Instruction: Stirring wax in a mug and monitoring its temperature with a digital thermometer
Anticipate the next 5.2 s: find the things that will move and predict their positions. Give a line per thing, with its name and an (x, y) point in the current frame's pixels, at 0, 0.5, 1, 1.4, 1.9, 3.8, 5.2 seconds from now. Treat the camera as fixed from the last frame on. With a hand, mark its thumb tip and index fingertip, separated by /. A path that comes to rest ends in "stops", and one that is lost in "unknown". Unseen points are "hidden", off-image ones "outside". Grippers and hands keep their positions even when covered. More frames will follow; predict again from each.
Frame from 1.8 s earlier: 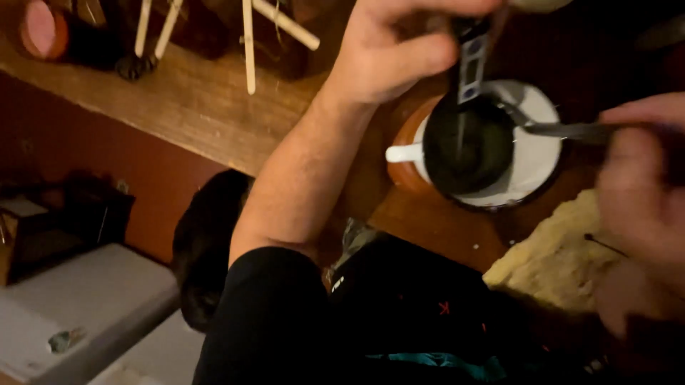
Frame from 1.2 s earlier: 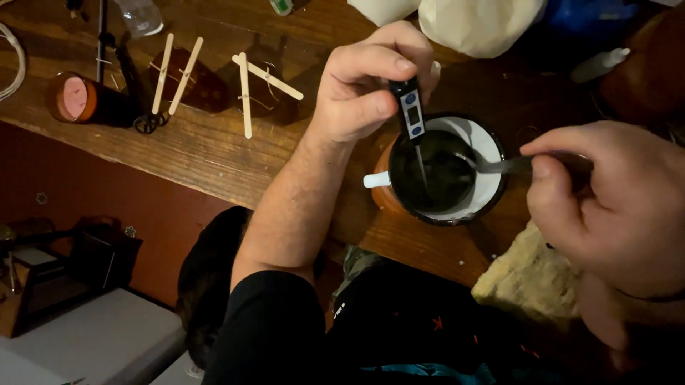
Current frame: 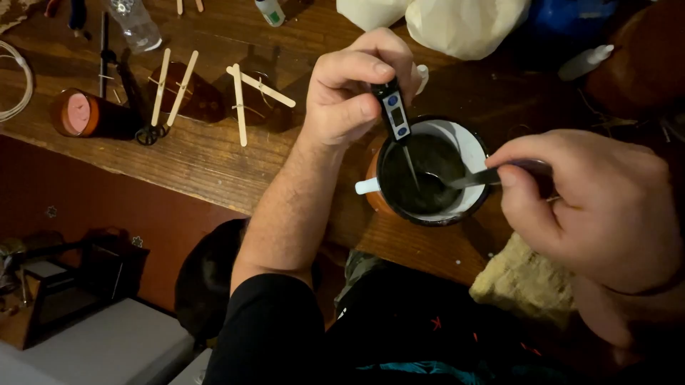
digital probe thermometer: (397, 117) (400, 116) (400, 116) (400, 116) (400, 117) (419, 100) (429, 97)
metal spoon: (482, 179) (482, 163) (490, 156) (481, 183) (490, 163) (487, 152) (487, 152)
left hand: (371, 106)/(386, 73) (374, 106)/(389, 75) (374, 106)/(389, 75) (373, 107)/(389, 74) (374, 106)/(388, 77) (405, 100)/(411, 47) (350, 100)/(371, 5)
right hand: (507, 162)/(494, 159) (506, 154)/(490, 150) (516, 144)/(503, 140) (502, 167)/(491, 164) (519, 150)/(503, 147) (478, 237)/(484, 189) (391, 310)/(399, 290)

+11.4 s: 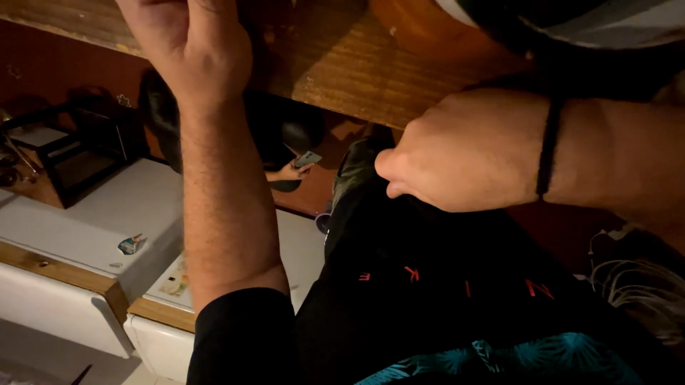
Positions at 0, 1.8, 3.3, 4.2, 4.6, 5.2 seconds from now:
right hand: (391, 193)/(425, 181) (383, 183)/(408, 167) unknown

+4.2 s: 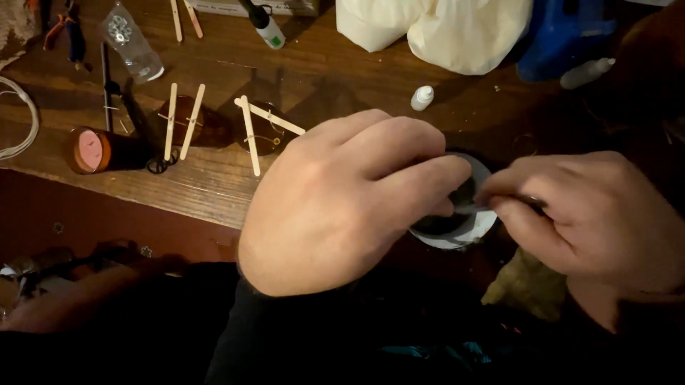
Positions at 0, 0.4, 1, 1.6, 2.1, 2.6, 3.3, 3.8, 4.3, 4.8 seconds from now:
metal spoon: (477, 205) (478, 193) (478, 214) (495, 198) (494, 196) (473, 225) (463, 230) (472, 218) (487, 194) (495, 210)
left hand: (457, 182)/(460, 167) (452, 173)/(468, 162) (454, 173)/(461, 171) (444, 172)/(458, 163) (442, 174)/(455, 164) (450, 181)/(461, 175) (455, 191)/(465, 178) (445, 191)/(460, 176) (448, 185)/(464, 173) (455, 176)/(458, 157)
right hand: (498, 199)/(487, 196) (503, 186)/(482, 184) (492, 209)/(477, 202) (523, 195)/(495, 193) (523, 193)/(498, 186) (495, 221)/(486, 216) (488, 227)/(475, 223) (498, 210)/(490, 211) (514, 188)/(491, 189) (513, 201)/(499, 205)

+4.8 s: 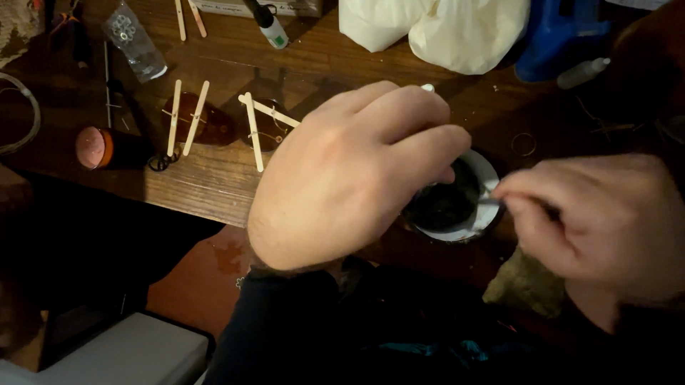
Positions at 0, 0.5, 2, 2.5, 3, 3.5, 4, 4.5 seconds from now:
digital probe thermometer: hidden (432, 158) (419, 130) (411, 144) (411, 152) (417, 164) (426, 181) (421, 182)
metal spoon: (491, 199) (498, 190) (498, 196) (497, 190) (492, 202) (500, 210) (485, 218) (484, 214)
left hand: (453, 160)/(456, 140) (444, 128)/(448, 101) (395, 139)/(423, 75) (378, 149)/(413, 88) (384, 156)/(413, 105) (380, 162)/(413, 115) (386, 179)/(429, 133) (372, 188)/(414, 138)
right hand: (509, 189)/(495, 194) (526, 173)/(505, 181) (518, 170)/(506, 157) (510, 163)/(494, 151) (504, 180)/(489, 163) (512, 192)/(497, 183) (502, 193)/(490, 175) (506, 191)/(490, 200)

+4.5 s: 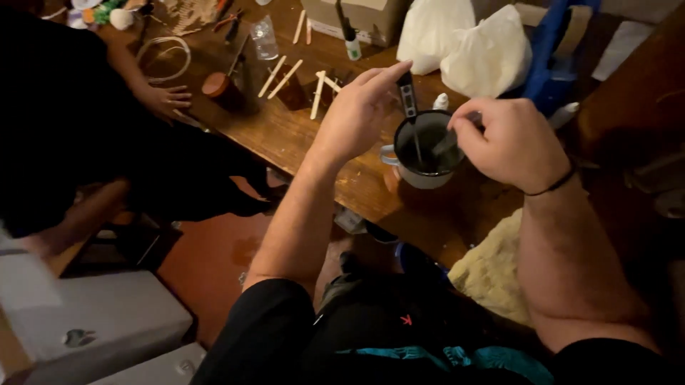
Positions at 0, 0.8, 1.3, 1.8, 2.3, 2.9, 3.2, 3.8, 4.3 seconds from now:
metal spoon: (447, 141) (447, 130) (447, 135) (442, 138) (444, 141) (458, 141) (448, 141) (467, 131) (466, 126)
right hand: (462, 121)/(454, 135) (464, 112)/(453, 118) (465, 115)/(453, 122) (460, 121)/(448, 128) (459, 120)/(447, 131) (473, 116)/(462, 127) (463, 121)/(452, 134) (487, 110)/(473, 118) (482, 104)/(475, 111)

